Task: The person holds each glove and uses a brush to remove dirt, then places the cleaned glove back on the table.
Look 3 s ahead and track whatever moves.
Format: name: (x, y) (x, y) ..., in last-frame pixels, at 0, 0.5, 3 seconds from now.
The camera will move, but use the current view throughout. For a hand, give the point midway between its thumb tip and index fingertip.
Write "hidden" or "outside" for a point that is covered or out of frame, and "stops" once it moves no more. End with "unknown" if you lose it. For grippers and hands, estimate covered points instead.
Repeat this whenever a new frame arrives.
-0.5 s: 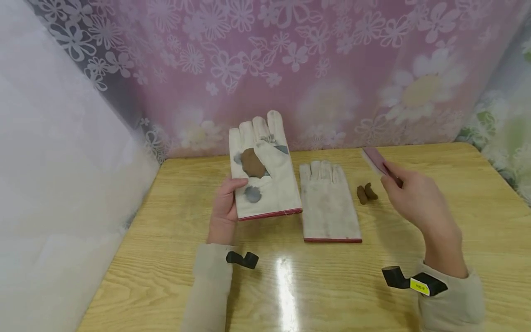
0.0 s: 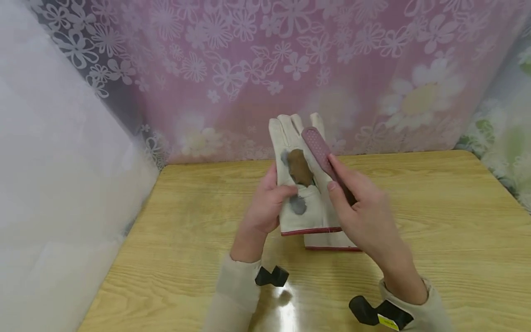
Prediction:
cream work glove with brown and gray stains: (304, 178) (287, 168) (279, 178)
pink brush with white bristles: (320, 153) (304, 178) (293, 180)
left hand: (299, 167) (281, 155) (281, 166)
right hand: (334, 172) (324, 197) (322, 197)

